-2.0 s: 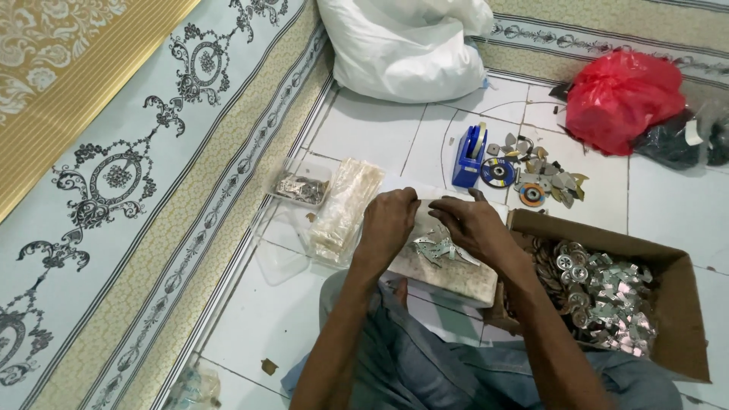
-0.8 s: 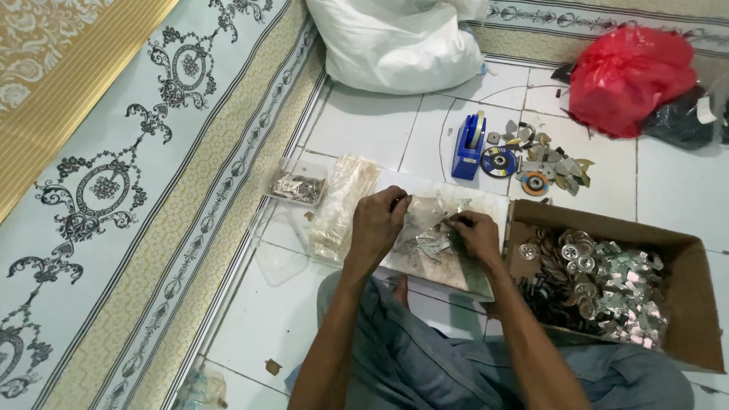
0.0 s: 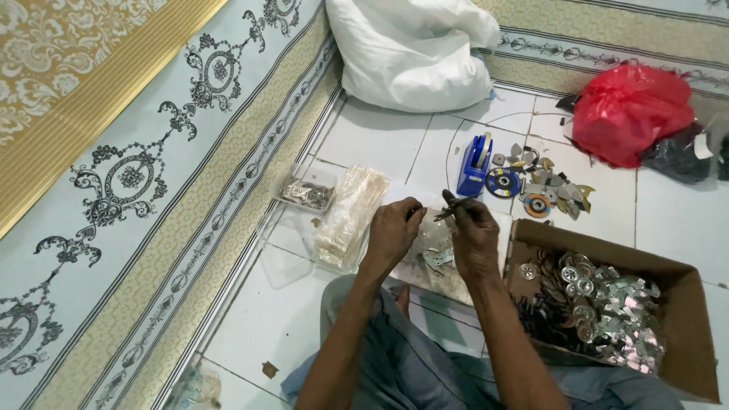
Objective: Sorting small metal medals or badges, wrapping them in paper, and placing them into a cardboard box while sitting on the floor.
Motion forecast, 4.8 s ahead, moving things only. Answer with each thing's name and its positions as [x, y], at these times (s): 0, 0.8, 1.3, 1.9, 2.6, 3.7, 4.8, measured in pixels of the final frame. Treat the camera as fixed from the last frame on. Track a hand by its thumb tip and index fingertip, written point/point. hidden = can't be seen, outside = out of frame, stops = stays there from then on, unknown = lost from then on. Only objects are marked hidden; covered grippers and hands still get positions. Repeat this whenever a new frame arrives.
clear plastic bag: [431, 232] [419, 224] [417, 227] [416, 228] [423, 228] [430, 231] [419, 228]
bunch of flat silver metal pieces: [442, 233] [439, 247] [439, 247] [434, 250] [460, 232] [438, 248] [440, 244]
left hand: [420, 213]/[421, 215] [407, 202]/[408, 205] [406, 203]/[406, 206] [405, 205]/[406, 209] [411, 206]/[411, 211] [419, 206]/[419, 208] [410, 205]/[411, 208]
right hand: [456, 205]/[465, 203] [463, 230]/[464, 222] [454, 260]/[456, 249] [452, 251]/[444, 238] [466, 245]/[470, 233] [449, 217]/[450, 206] [425, 257]/[430, 248]

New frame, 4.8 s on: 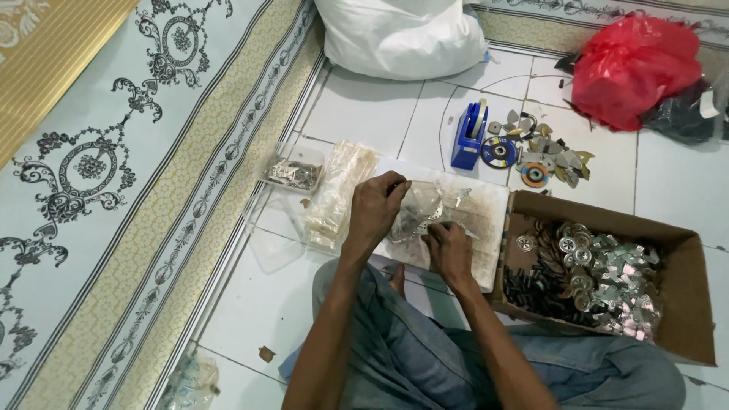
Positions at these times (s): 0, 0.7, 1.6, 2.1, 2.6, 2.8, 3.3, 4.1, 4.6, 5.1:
clear plastic bag: [417, 210] [410, 209] [434, 217] [426, 211] [402, 207] [402, 204] [401, 206] [411, 209] [412, 214] [404, 205]
bunch of flat silver metal pieces: [439, 224] [427, 221] [446, 198] [437, 231] [426, 220] [426, 217] [427, 220] [452, 207] [417, 193] [451, 223]
left hand: [407, 186]/[408, 189] [399, 185]/[401, 189] [422, 192]/[423, 193] [417, 187]/[417, 189] [389, 181]/[389, 185] [385, 180]/[386, 183] [388, 180]/[389, 183] [401, 186]/[402, 187] [403, 186]/[407, 188] [396, 181]/[397, 185]
right hand: [423, 237]/[428, 228] [434, 216]/[433, 205] [449, 197]/[456, 190] [439, 189]/[433, 179] [428, 213]/[418, 185] [426, 216]/[416, 200] [435, 217]/[429, 198] [465, 199]/[468, 191] [419, 188]/[419, 182] [470, 217]/[471, 206]

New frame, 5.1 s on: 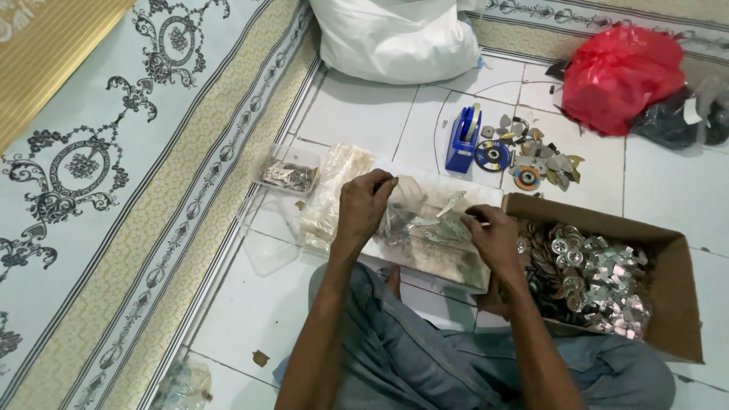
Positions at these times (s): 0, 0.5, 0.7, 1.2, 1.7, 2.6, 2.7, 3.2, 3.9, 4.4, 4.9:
bunch of flat silver metal pieces: [448, 225] [438, 227] [435, 225] [431, 225] [436, 216] [449, 210] [448, 213] [436, 215] [416, 218] [415, 223] [453, 201]
right hand: [467, 219]/[467, 209] [454, 242]/[456, 230] [451, 239]/[448, 228] [437, 239]/[439, 226] [439, 226]/[442, 217] [460, 204]/[468, 199] [448, 211]/[459, 200] [438, 217]/[437, 205] [415, 223]/[415, 204] [423, 223]/[416, 215] [454, 207]/[458, 197]

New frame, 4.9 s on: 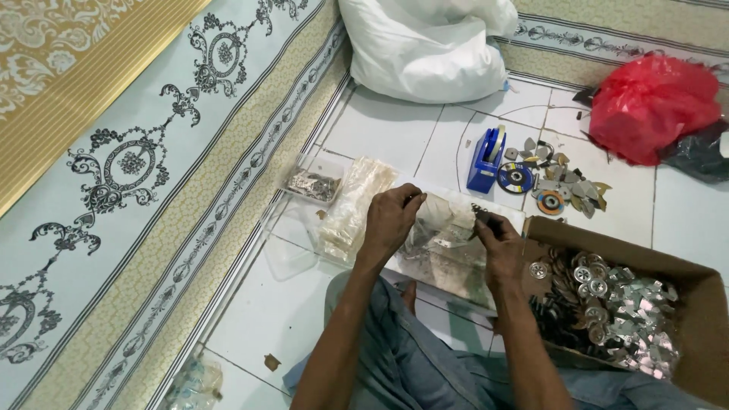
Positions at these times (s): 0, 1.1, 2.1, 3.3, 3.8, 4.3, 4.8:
clear plastic bag: [428, 223] [414, 218] [416, 218] [415, 217] stops
bunch of flat silver metal pieces: [478, 219] [456, 241] [451, 240] [413, 232] [410, 233] [413, 241] [426, 241]
left hand: [421, 199]/[421, 201] [402, 188]/[403, 192] [403, 188]/[405, 192] [399, 188]/[400, 192] [390, 186]/[391, 189] [390, 188]/[393, 193] [399, 193]/[401, 197]
right hand: [479, 225]/[484, 215] [481, 262]/[484, 243] [464, 243]/[457, 232] [432, 225]/[437, 216] [431, 239]/[431, 230] [422, 255]/[421, 240] [431, 249]/[434, 243]

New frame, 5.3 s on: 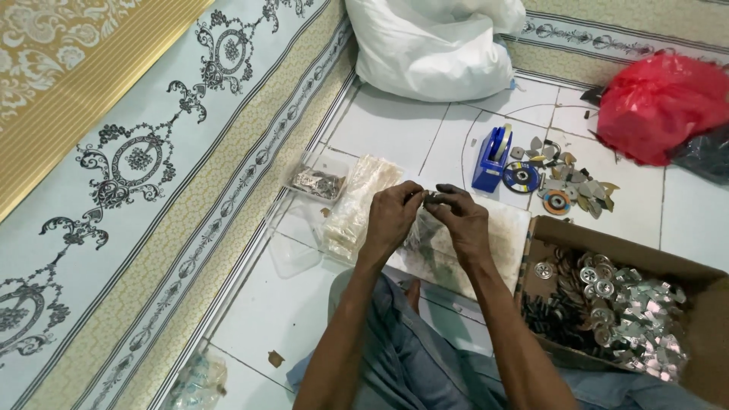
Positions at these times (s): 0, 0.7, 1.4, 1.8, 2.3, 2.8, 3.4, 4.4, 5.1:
clear plastic bag: [426, 223] [438, 213] [471, 217] [481, 220] [501, 183] [473, 233] [467, 244] stops
bunch of flat silver metal pieces: [431, 199] [431, 226] [467, 228] [476, 234] [494, 194] [473, 221] [468, 226] stops
left hand: [422, 196]/[424, 198] [434, 189]/[435, 187] [452, 197]/[452, 193] [460, 200]/[458, 195] [484, 155]/[488, 151] [455, 264]/[466, 263] [453, 281]/[452, 283] [454, 282]/[448, 281] [449, 283]/[439, 269]
right hand: [425, 205]/[430, 199] [454, 191]/[456, 191] [489, 200]/[488, 198] [510, 205]/[504, 199] [525, 166]/[524, 158] [497, 272]/[498, 262] [493, 301]/[494, 291] [474, 274]/[477, 283] [477, 286]/[491, 278]

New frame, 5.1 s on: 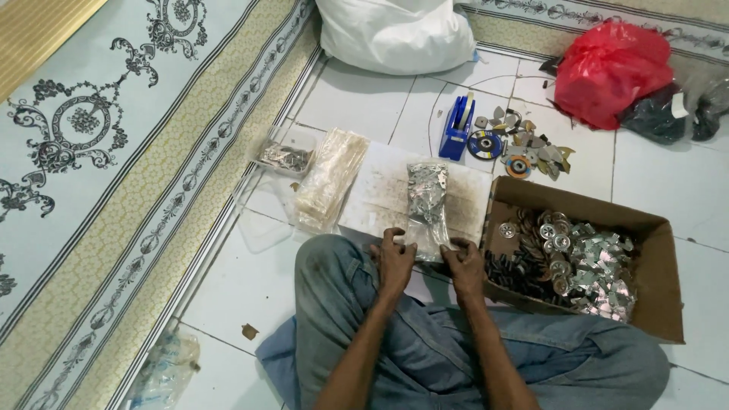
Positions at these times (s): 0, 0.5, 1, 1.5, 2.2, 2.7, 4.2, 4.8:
left hand: [412, 245]/[403, 233] [416, 257]/[421, 230] [414, 245]/[417, 241] [408, 237]/[411, 243] [410, 241]/[408, 245] [418, 251]/[421, 245] [423, 251]/[418, 229] [431, 270]/[436, 238]
right hand: [438, 245]/[452, 240] [451, 256]/[449, 222] [446, 242]/[444, 241] [450, 237]/[449, 240] [446, 252]/[433, 242] [442, 254]/[430, 242] [441, 238]/[445, 236] [446, 241]/[452, 238]

